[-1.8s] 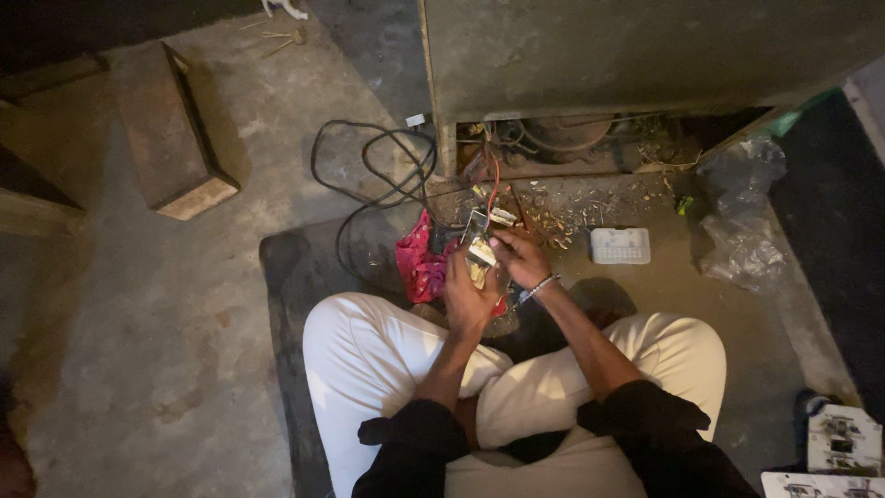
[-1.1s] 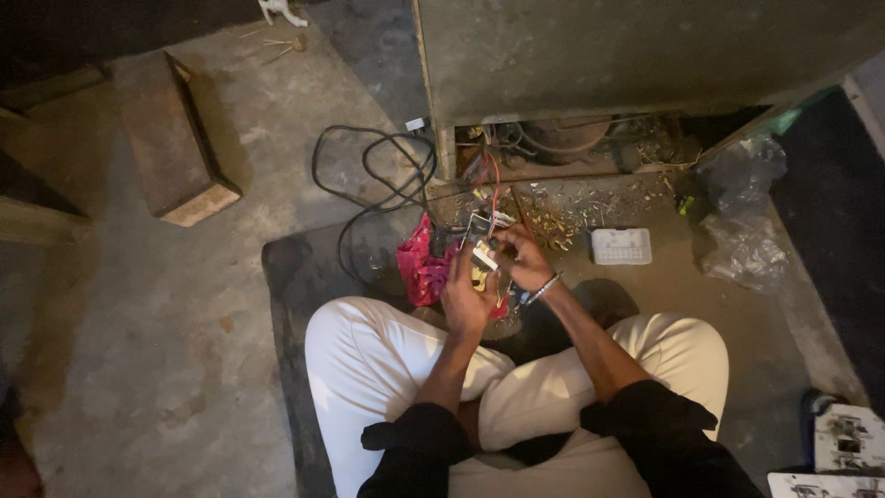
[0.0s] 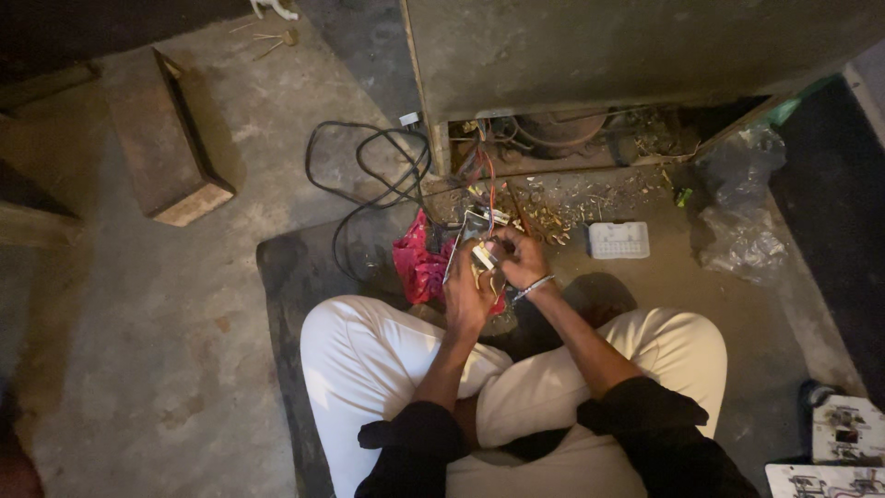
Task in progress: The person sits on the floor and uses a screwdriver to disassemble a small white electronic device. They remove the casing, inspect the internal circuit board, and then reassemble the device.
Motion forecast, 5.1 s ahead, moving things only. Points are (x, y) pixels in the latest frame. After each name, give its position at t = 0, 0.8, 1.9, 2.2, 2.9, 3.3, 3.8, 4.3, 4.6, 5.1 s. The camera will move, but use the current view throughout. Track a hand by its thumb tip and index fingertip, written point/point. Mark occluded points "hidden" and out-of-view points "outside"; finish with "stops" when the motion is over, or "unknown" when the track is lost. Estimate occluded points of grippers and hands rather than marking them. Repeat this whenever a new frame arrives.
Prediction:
red wire harness with connector: (494, 238) (494, 240) (502, 236) (500, 238) (509, 237) (472, 209) stops
left hand: (490, 272)/(472, 237) (482, 274)/(467, 241) (485, 268)/(467, 239) (484, 270)/(466, 240) (486, 268)/(467, 237) (455, 258)/(448, 232) (458, 263)/(456, 242) (463, 283)/(473, 275) (454, 277)/(475, 272) (452, 267)/(472, 268)
right hand: (489, 248)/(489, 243) (488, 245)/(487, 242) (506, 236)/(506, 233) (507, 236)/(503, 234) (519, 228)/(510, 230) (513, 233)/(511, 229) (492, 309)/(513, 258) (512, 275)/(519, 256) stops

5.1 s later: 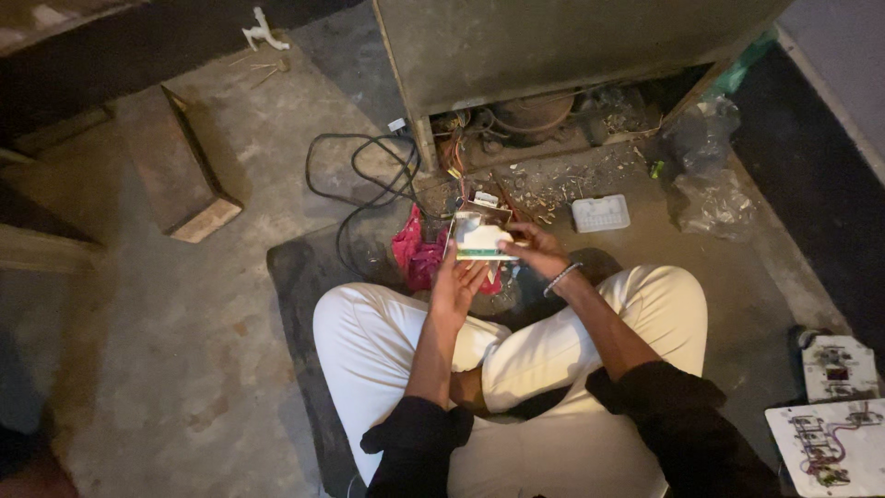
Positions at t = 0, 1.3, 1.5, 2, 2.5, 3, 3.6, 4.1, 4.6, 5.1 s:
left hand: (450, 246)/(469, 249) (474, 262)/(469, 245) (469, 255)/(466, 245) (458, 250)/(454, 246) (450, 250)/(458, 246) (458, 247)/(460, 239) (489, 261)/(459, 244) (495, 262)/(466, 245) stops
right hand: (502, 246)/(506, 229) (508, 262)/(511, 228) (507, 260)/(510, 227) (501, 261)/(502, 228) (493, 261)/(502, 218) (505, 257)/(501, 233) (492, 268)/(490, 236) (496, 259)/(491, 249) (496, 258)/(491, 246) (498, 265)/(486, 234)

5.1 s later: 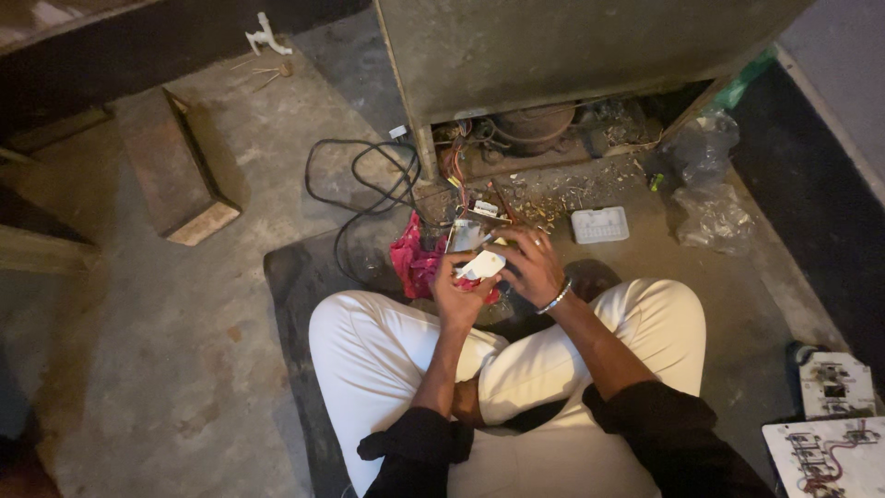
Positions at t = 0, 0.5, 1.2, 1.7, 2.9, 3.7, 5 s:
white module with green circuit board: (481, 263) (480, 262) (480, 263) (480, 262) (477, 260) (516, 245) (544, 238)
open white plastic casing: (474, 242) (474, 242) (474, 242) (474, 242) (474, 242) (475, 249) (490, 250)
left hand: (498, 276)/(473, 257) (498, 276)/(472, 255) (497, 275)/(472, 255) (497, 276)/(472, 254) (494, 273)/(466, 254) (423, 254)/(435, 242) (451, 257)/(454, 253)
right hand: (498, 274)/(487, 243) (496, 273)/(488, 244) (497, 273)/(488, 245) (498, 275)/(490, 245) (494, 281)/(487, 241) (504, 258)/(515, 241) (544, 231)/(542, 234)

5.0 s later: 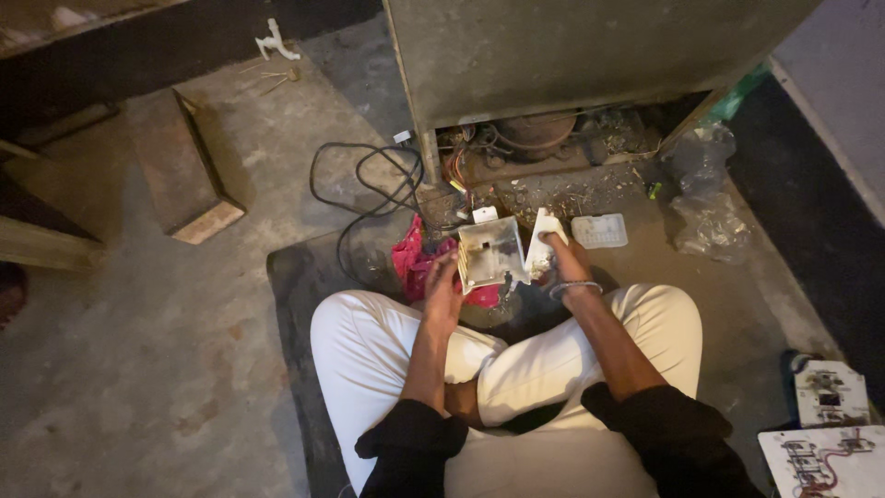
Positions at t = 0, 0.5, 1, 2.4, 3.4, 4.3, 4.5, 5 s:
white module with green circuit board: (543, 242) (547, 242) (538, 241) (498, 259) (489, 262) stops
left hand: (452, 259)/(455, 256) (459, 269)/(467, 259) (464, 277)/(454, 256) (477, 280)/(449, 245) (480, 280)/(454, 237) (495, 282)/(466, 242) stops
right hand: (544, 235)/(541, 239) (549, 230)/(540, 234) (556, 225)/(533, 232) (490, 274)/(500, 240) (495, 285)/(493, 246) (496, 278)/(492, 245) stops

